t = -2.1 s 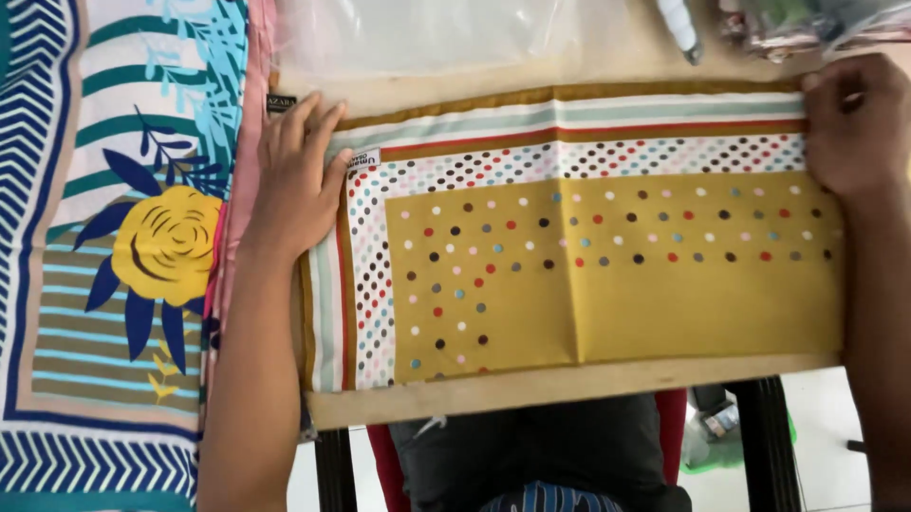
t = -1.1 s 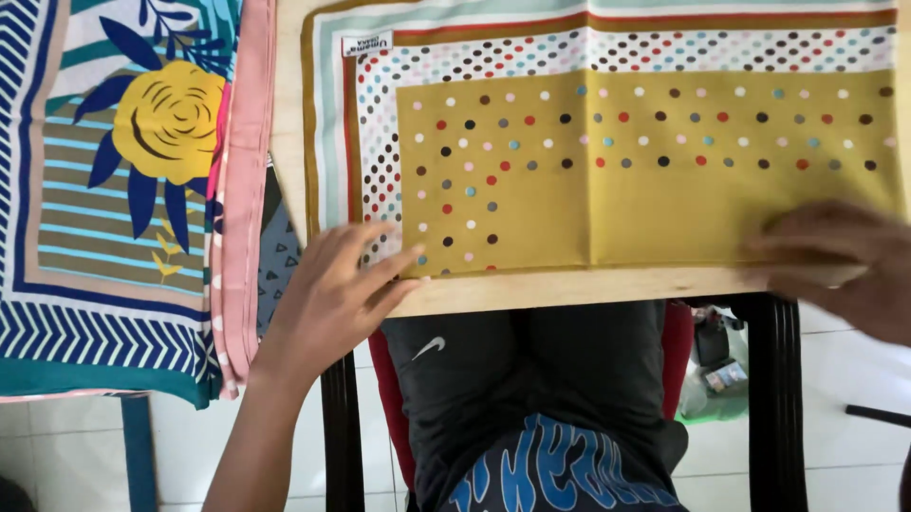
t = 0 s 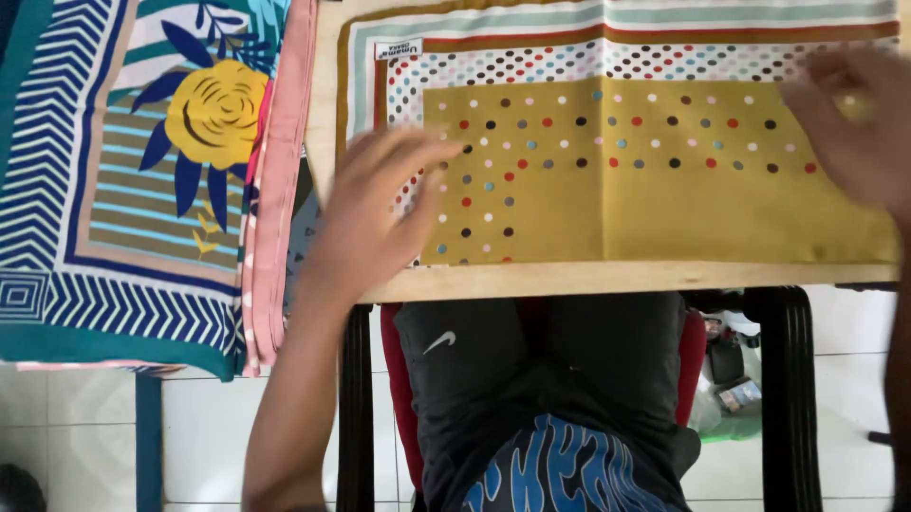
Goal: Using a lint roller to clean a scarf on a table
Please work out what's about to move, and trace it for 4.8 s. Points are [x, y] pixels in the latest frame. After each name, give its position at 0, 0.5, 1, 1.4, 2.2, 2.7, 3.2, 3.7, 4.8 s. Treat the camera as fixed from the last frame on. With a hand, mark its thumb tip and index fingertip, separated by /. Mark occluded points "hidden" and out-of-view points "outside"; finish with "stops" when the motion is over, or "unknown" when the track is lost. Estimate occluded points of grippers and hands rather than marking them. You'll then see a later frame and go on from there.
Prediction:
lint roller with white handle: hidden hidden hidden [527, 110] [631, 147] [635, 171] [647, 139] [664, 140] [703, 82]
left hand: [439, 173]/[460, 146] [544, 27]/[592, 9] [512, 4]/outside [529, 20]/[552, 10] [555, 58]/[575, 31] [549, 53]/[571, 31] [554, 50]/[534, 71] [556, 44]/[581, 21] [564, 38]/[590, 14]

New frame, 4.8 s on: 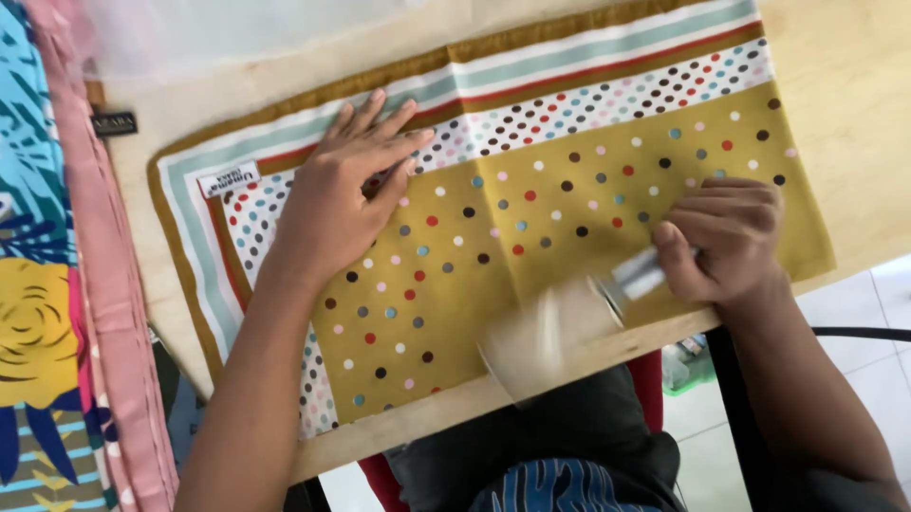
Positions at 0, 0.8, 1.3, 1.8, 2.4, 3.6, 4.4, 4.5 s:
lint roller with white handle: [575, 317] [570, 277] [587, 346] [579, 286] [594, 322] [555, 233] [561, 283] [583, 303]
left hand: [411, 167]/[433, 132] [400, 174]/[421, 145] [399, 176]/[419, 143] [395, 178]/[416, 148] [397, 178]/[417, 146] [397, 179]/[418, 149] [389, 181]/[414, 148] [388, 180]/[411, 149]
right hand: [663, 223]/[681, 256] [672, 204]/[676, 249] [652, 232]/[661, 271] [674, 205]/[658, 242] [675, 217]/[676, 261] [664, 190]/[693, 254] [651, 207]/[653, 243] [668, 203]/[651, 241]

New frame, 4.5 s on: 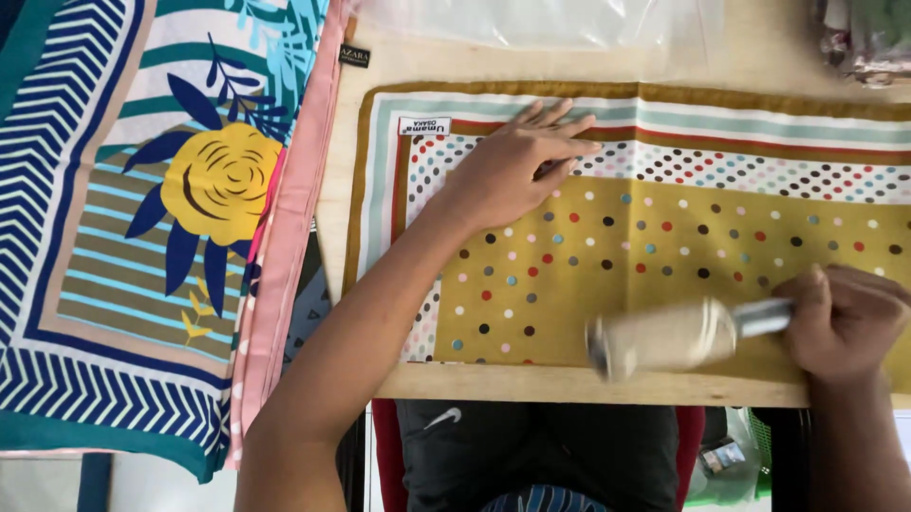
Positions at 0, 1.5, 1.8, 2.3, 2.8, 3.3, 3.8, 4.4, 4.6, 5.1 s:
lint roller with white handle: [688, 334] [570, 271] [496, 233] [311, 253] [332, 196] [492, 214] [489, 175] [399, 174] [431, 205] [448, 261]
left hand: [571, 164]/[599, 146] [650, 385]/[661, 360] [479, 347]/[473, 315] [344, 360]/[339, 350] [337, 278]/[299, 235] [479, 291]/[438, 263] [471, 260]/[430, 236] [403, 244]/[367, 255] [430, 289]/[400, 292] [440, 340]/[402, 343]
right hand: [812, 265]/[776, 297] [641, 411]/[618, 372] [797, 176]/[780, 190] [785, 124]/[769, 130] [802, 123]/[776, 132] [805, 125]/[780, 136] [808, 119]/[783, 132] [822, 114]/[796, 135] [818, 118]/[797, 132] [814, 117]/[789, 132]

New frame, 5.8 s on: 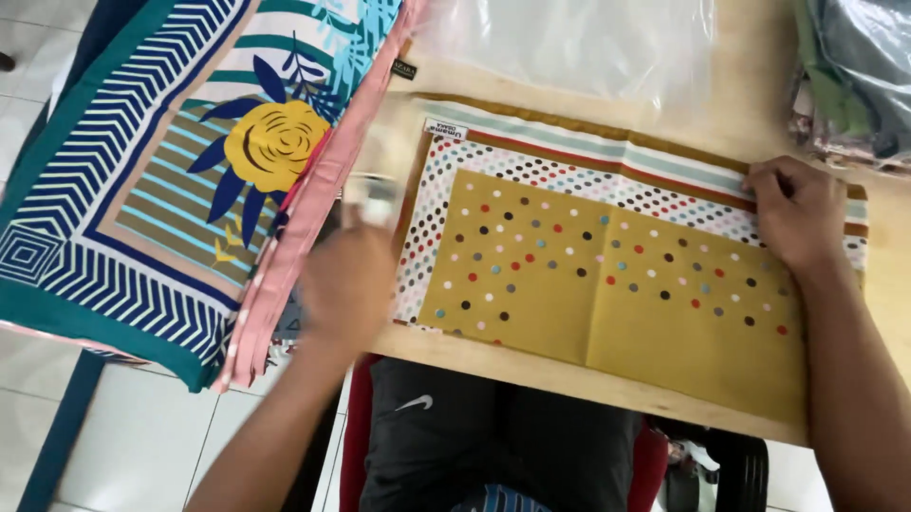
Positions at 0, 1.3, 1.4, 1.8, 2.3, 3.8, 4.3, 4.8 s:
lint roller with white handle: [380, 164] [380, 197] [331, 196] [332, 212] [413, 265] [451, 317] [448, 294] [408, 286]
left hand: [365, 246]/[369, 266] [358, 285]/[357, 298] [338, 258]/[308, 269] [338, 275]/[307, 291] [405, 341]/[370, 318] [423, 379]/[396, 379] [419, 357]/[396, 349] [387, 352]/[367, 326]

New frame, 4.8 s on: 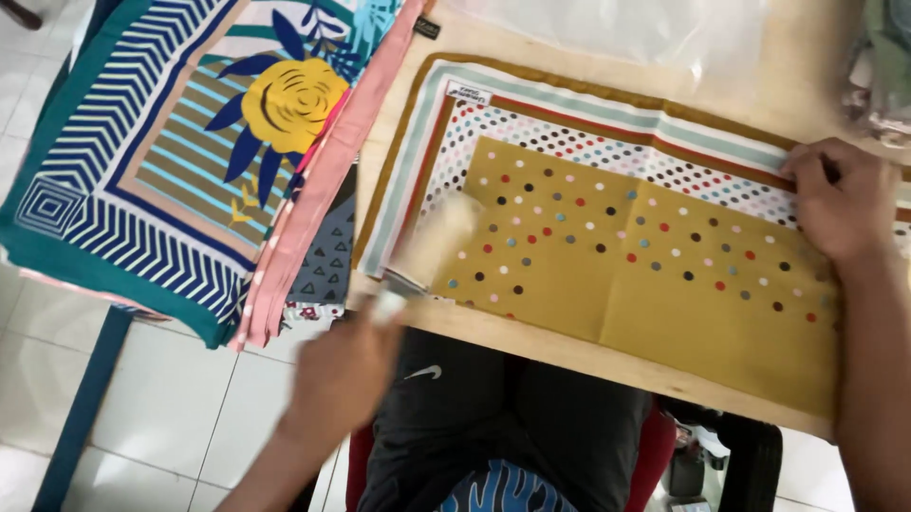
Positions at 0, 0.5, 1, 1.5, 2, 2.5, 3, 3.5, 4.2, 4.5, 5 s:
lint roller with white handle: [424, 256] [603, 188] [686, 97] [522, 197] [524, 298] [527, 257] [540, 225] [526, 242] [524, 262] [519, 292] [527, 242]
left hand: [400, 321]/[382, 294] [550, 291]/[576, 273] [595, 110]/[610, 85] [577, 76]/[601, 73] [581, 82]/[603, 83] stops
right hand: [807, 161]/[782, 171] [698, 256]/[662, 233] [660, 178]/[694, 148] [585, 228]/[605, 212] [587, 261]/[603, 267] [628, 238]/[636, 257] [638, 208]/[651, 243] [618, 221]/[642, 252] [618, 229]/[641, 257] [615, 232]/[628, 263] [625, 216]/[638, 250]

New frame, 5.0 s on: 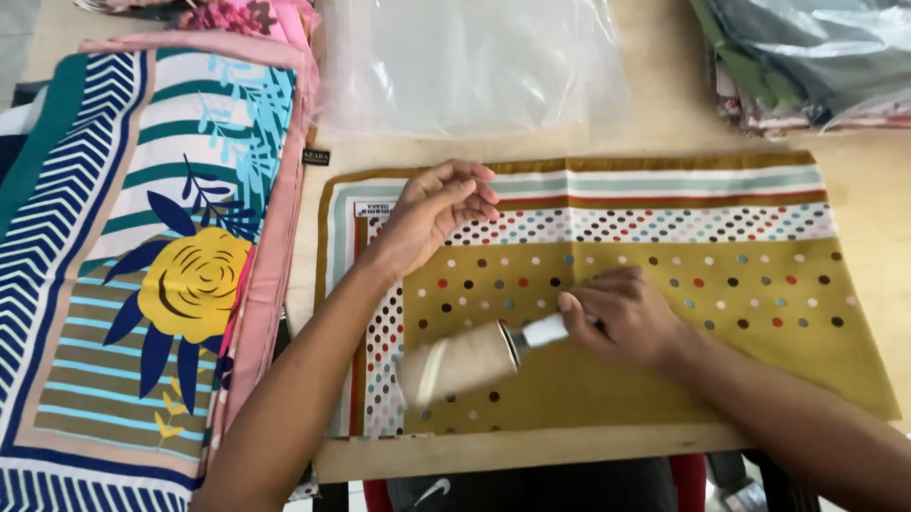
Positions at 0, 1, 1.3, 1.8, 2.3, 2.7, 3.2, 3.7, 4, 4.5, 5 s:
lint roller with white handle: [477, 357] [482, 402] [475, 341] [486, 397] [512, 408] [510, 384] [539, 401] [522, 397] [497, 377] [497, 414] [482, 398]
right hand: [562, 303]/[588, 327] [547, 321]/[580, 341] [557, 293]/[587, 323] [553, 314]/[591, 340] [562, 325]/[595, 344] [572, 312]/[602, 335] [578, 323]/[608, 347] [581, 322]/[609, 344] [569, 312]/[603, 335] [554, 333]/[588, 354] [547, 326]/[585, 347]

